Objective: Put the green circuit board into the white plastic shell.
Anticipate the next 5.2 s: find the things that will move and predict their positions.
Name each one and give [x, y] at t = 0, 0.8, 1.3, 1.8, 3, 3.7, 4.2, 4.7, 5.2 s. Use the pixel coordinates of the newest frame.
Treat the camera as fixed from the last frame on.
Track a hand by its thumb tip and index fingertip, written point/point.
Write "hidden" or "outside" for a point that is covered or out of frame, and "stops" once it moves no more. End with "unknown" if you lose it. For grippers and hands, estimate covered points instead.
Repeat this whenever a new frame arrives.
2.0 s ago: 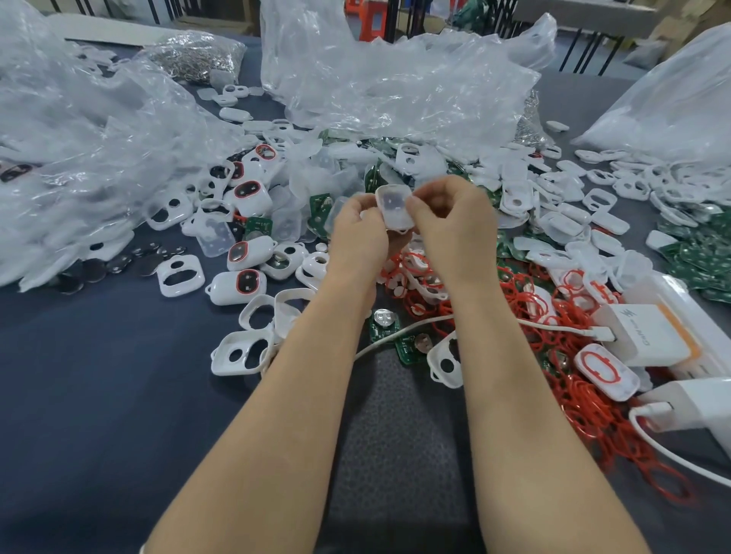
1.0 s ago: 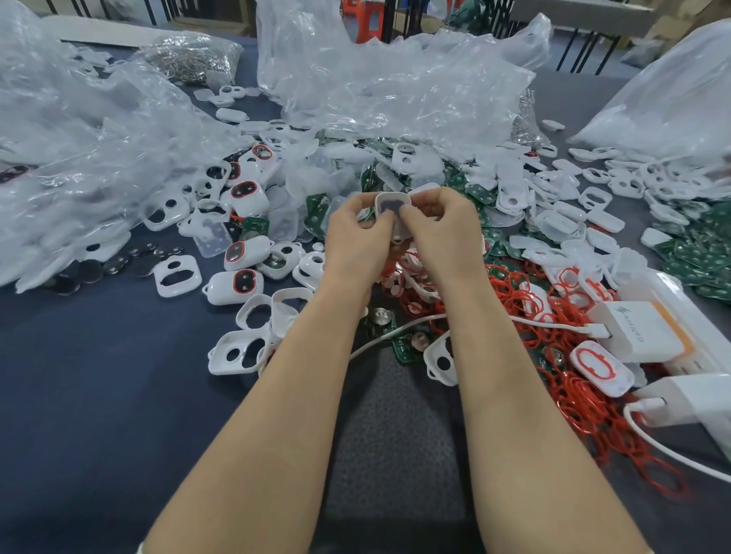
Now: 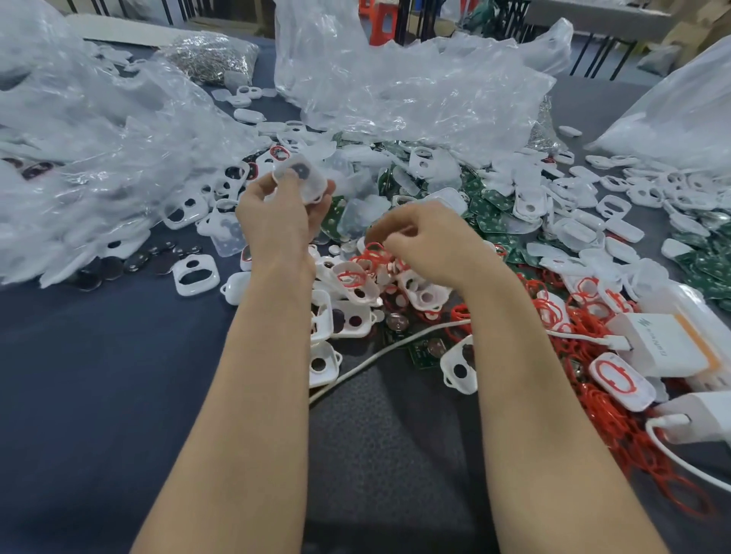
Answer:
white plastic shell with black and red face: [300, 179] [339, 187] [383, 209] [387, 211] [401, 224] [402, 218] stops
green circuit board: hidden [395, 184] [390, 195] [434, 191] [400, 221] stops
left hand: [295, 174]/[289, 173] [337, 185]/[331, 181] [370, 198]/[380, 199] [371, 207]/[380, 199] [389, 212]/[403, 207] [400, 216]/[403, 199] [401, 218]/[406, 199] [399, 220]/[409, 200] [396, 223]/[407, 201]
right hand: [388, 238]/[361, 239] [403, 180]/[409, 172] [403, 197]/[403, 197] [433, 196]/[434, 174] [411, 203]/[402, 195] [408, 197]/[405, 203] [411, 199]/[408, 201] [409, 202]/[403, 204] [407, 207]/[402, 206]

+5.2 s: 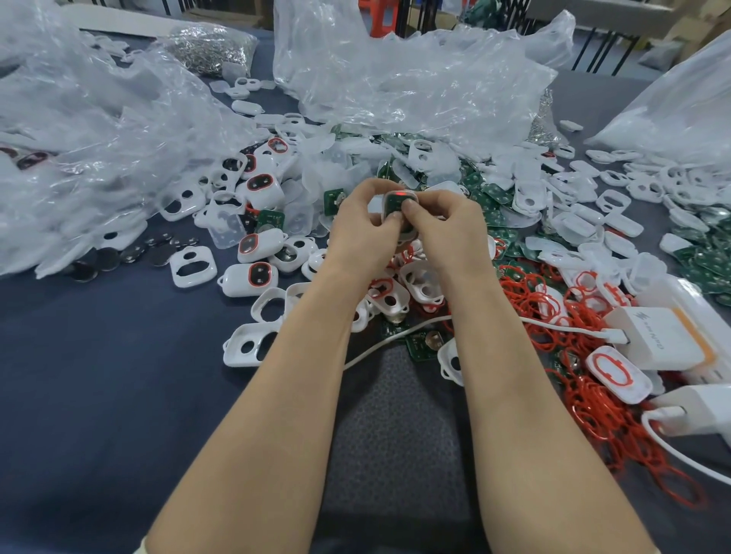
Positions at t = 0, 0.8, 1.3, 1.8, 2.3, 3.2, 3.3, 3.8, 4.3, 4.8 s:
white plastic shell with black and red face: [397, 210] [402, 204] [399, 206] [374, 166] [358, 143] [360, 166] [366, 170] [396, 196] [401, 203] [399, 205]
green circuit board: [397, 208] [400, 201] [397, 204] [372, 162] [357, 139] [358, 164] [365, 168] [396, 193] [401, 200] [397, 203]
white plastic back cover: hidden hidden hidden hidden hidden [433, 155] [433, 153] [429, 178] [429, 180] [420, 186]
left hand: [395, 216]/[406, 193] [402, 216]/[412, 187] [399, 217]/[407, 188] [378, 169]/[371, 148] [362, 147]/[351, 127] [362, 171]/[351, 150] [368, 174]/[359, 155] [381, 192]/[390, 177] [384, 206]/[402, 183] [378, 201]/[396, 186]
right hand: [406, 200]/[402, 198] [410, 192]/[404, 190] [405, 195]/[400, 193] [439, 166]/[450, 141] [386, 199]/[362, 203] [441, 163]/[444, 160] [444, 158]/[445, 154] [440, 180]/[435, 164] [443, 173]/[442, 158] [440, 170]/[428, 162]

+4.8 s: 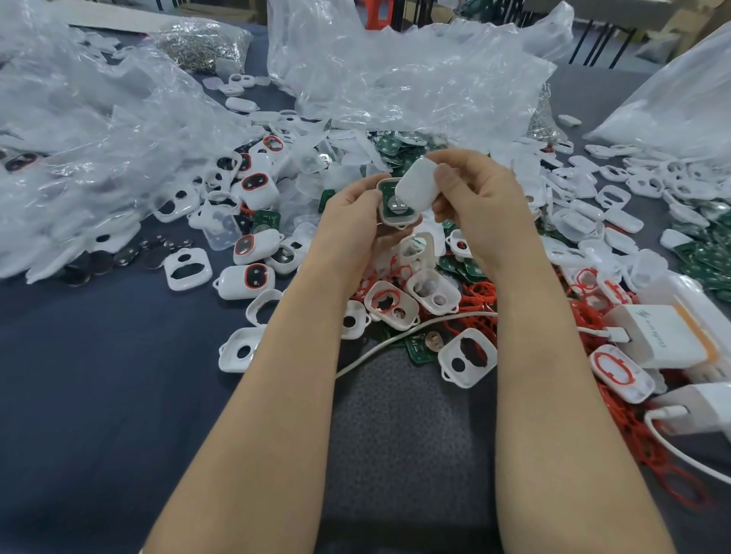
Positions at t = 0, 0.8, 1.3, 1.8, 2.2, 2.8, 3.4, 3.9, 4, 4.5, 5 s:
white plastic shell with black and red face: [397, 203] [403, 206] [401, 199] [401, 193] [413, 191] [409, 188] [407, 181] [400, 182] [393, 182] stops
white plastic back cover: [418, 184] [405, 201] [401, 196] [401, 188] [415, 187] [409, 185] [407, 177] hidden hidden hidden hidden
left hand: [376, 200]/[394, 184] [385, 202]/[397, 191] [399, 193]/[396, 183] [385, 190]/[395, 162] [399, 185]/[403, 164] [402, 195]/[402, 196] [370, 150]/[393, 190] [388, 177]/[385, 180] [389, 174]/[386, 177] [378, 180]/[389, 184] [379, 185]/[386, 183]
right hand: [438, 167]/[426, 160] [416, 176]/[406, 175] [416, 167]/[399, 192] [404, 191]/[392, 194] [411, 181]/[412, 180] [411, 184]/[403, 188] [414, 193]/[405, 164] [397, 194]/[406, 189] [393, 195]/[397, 187] [392, 189]/[393, 168] [390, 190]/[393, 168]

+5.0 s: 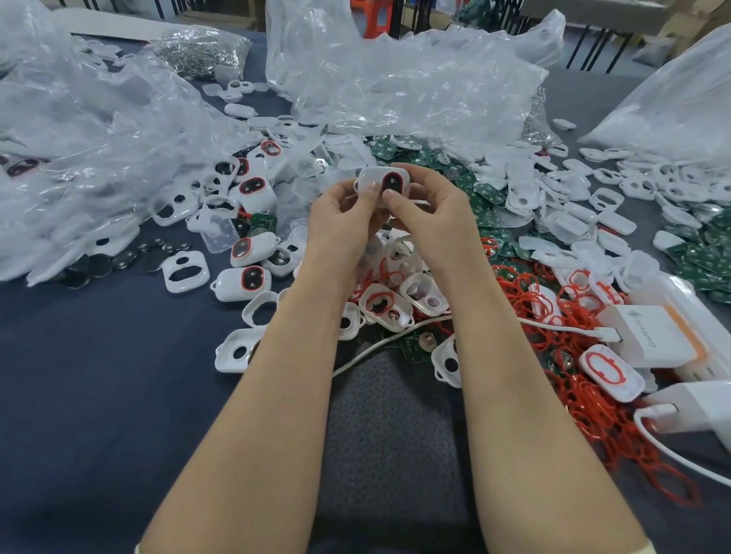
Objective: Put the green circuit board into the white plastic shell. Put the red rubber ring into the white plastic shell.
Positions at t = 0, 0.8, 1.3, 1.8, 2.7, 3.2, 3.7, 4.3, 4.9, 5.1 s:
white plastic shell with black and red face: [383, 184] [384, 188] [191, 93] hidden hidden hidden hidden hidden hidden hidden
white plastic shell with open holes: hidden hidden hidden hidden [303, 137] [265, 112] [293, 151] [247, 100] [153, 64] [171, 73]
red rubber ring: hidden hidden hidden hidden hidden hidden [336, 325] [296, 289] [331, 250] [343, 237]
left hand: [374, 189]/[381, 187] [374, 184]/[374, 189] [101, 113]/[102, 87] [102, 163]/[100, 171] [259, 101]/[289, 170] [262, 119]/[265, 119] [281, 149]/[280, 146] [248, 110]/[243, 105] [148, 73]/[143, 64] [165, 82]/[164, 73]
right hand: [384, 193]/[387, 172] [390, 191]/[392, 180] [191, 103]/[214, 91] [157, 98]/[146, 89] [303, 144]/[292, 132] [268, 350]/[262, 298] [348, 216]/[343, 164] [291, 288]/[285, 281] [181, 373]/[174, 360] [204, 343]/[204, 339]

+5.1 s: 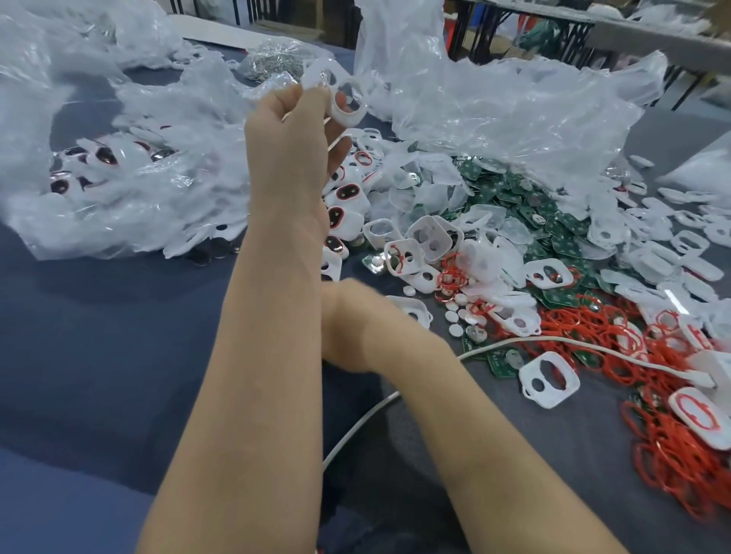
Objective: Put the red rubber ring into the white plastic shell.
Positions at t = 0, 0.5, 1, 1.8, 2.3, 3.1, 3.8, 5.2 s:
white plastic shell with open holes: [335, 93] [434, 183] [484, 220] [470, 223] [486, 220] stops
red rubber ring: [435, 248] [464, 223] [499, 216] [458, 211] [487, 217] [489, 223] stops
left hand: [329, 100]/[327, 92] [424, 176]/[424, 172] [478, 219]/[474, 218] [457, 206]/[461, 211] [483, 206]/[487, 211] [477, 212]/[476, 211] [484, 216]/[476, 216] [472, 213]/[476, 215]
right hand: [304, 328]/[302, 325] [452, 220]/[461, 228] [508, 213]/[499, 200] [496, 199]/[488, 193] [502, 210]/[497, 206] [511, 215]/[499, 209] [506, 221]/[492, 214] [504, 220]/[498, 216]

